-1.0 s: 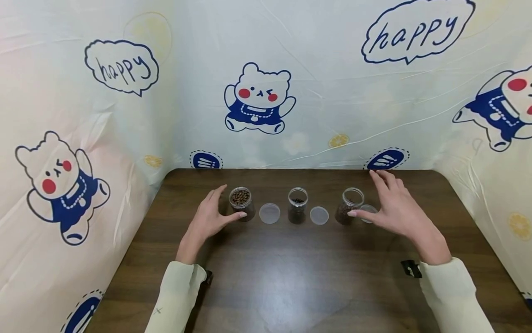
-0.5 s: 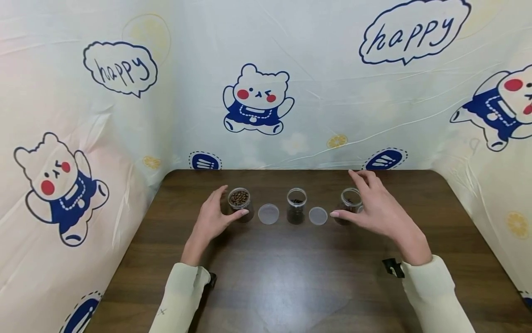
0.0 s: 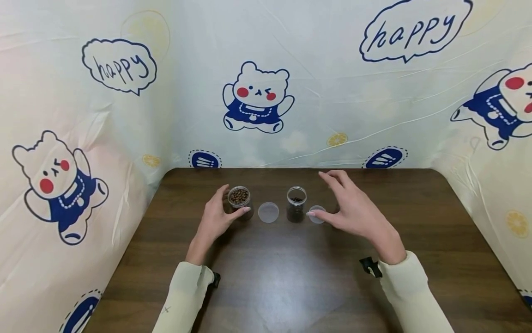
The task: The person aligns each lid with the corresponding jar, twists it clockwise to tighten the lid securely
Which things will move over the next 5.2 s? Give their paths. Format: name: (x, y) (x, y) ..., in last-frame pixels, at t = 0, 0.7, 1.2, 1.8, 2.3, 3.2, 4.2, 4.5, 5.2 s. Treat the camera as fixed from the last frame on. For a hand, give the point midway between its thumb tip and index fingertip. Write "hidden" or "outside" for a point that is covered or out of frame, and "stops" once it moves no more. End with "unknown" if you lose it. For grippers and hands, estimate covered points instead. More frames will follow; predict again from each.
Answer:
clear jar of coffee beans: (240, 203) (240, 203) (240, 202) (240, 202) (239, 202) (240, 202) (241, 204) (243, 204) (256, 211)
large translucent round lid: (268, 212) (268, 212) (268, 212) (268, 212) (259, 213) (263, 216) (262, 222) (264, 224) (285, 233)
left hand: (230, 196) (234, 198) (235, 199) (234, 200) (234, 199) (235, 200) (237, 202) (239, 203) (253, 209)
right hand: (308, 194) (260, 214) (248, 218) (248, 215) (251, 212) (255, 216) (255, 222) (255, 226) (272, 232)

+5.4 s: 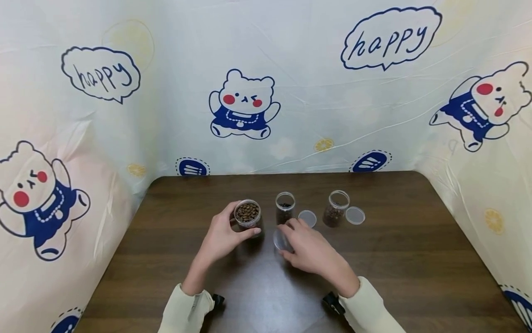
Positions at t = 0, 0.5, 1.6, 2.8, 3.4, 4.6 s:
clear jar of coffee beans: (248, 218) (263, 227) (285, 245) (284, 245) hidden (282, 245)
large translucent round lid: (282, 240) (304, 249) (313, 252) (315, 251) (315, 236) (299, 234)
left hand: (245, 217) (262, 227) (283, 243) (282, 243) unknown
right hand: (271, 240) (295, 246) (304, 250) (309, 253) (307, 235) (288, 235)

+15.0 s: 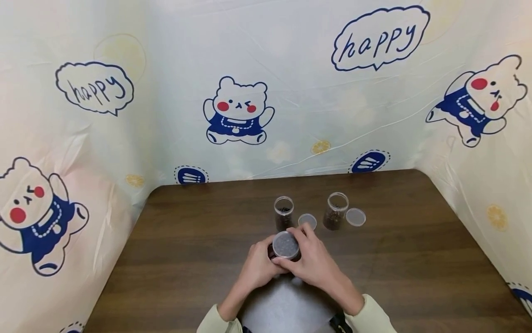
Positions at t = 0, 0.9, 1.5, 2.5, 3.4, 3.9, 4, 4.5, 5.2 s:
clear jar of coffee beans: (283, 253) (283, 253) (270, 246) (240, 229) (230, 221) stops
large translucent round lid: (285, 244) (283, 244) (270, 236) (239, 220) (228, 212) stops
left hand: (281, 254) (281, 254) (265, 246) (232, 228) (221, 221) (222, 221) (221, 221) (221, 222) (217, 218)
right hand: (273, 247) (276, 249) (262, 240) (233, 223) (224, 215) (224, 216) stops

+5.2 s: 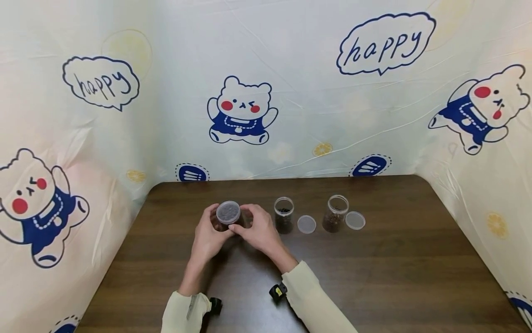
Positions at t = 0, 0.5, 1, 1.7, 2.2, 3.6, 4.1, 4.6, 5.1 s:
narrow clear jar with dark contents: (284, 215) (284, 215) (284, 215) (284, 215) (284, 214) (284, 217) (282, 230) (284, 243) (284, 248)
small translucent round lid: (307, 224) (307, 224) (307, 224) (307, 224) (307, 224) (302, 225) (302, 236) (306, 252) (307, 254)
left hand: (217, 217) (222, 215) (236, 203) (266, 206) (277, 212) (283, 218) (282, 231) (283, 245) (284, 251)
right hand: (228, 217) (234, 216) (258, 218) (290, 213) (291, 223) (295, 224) (294, 236) (298, 250) (299, 255)

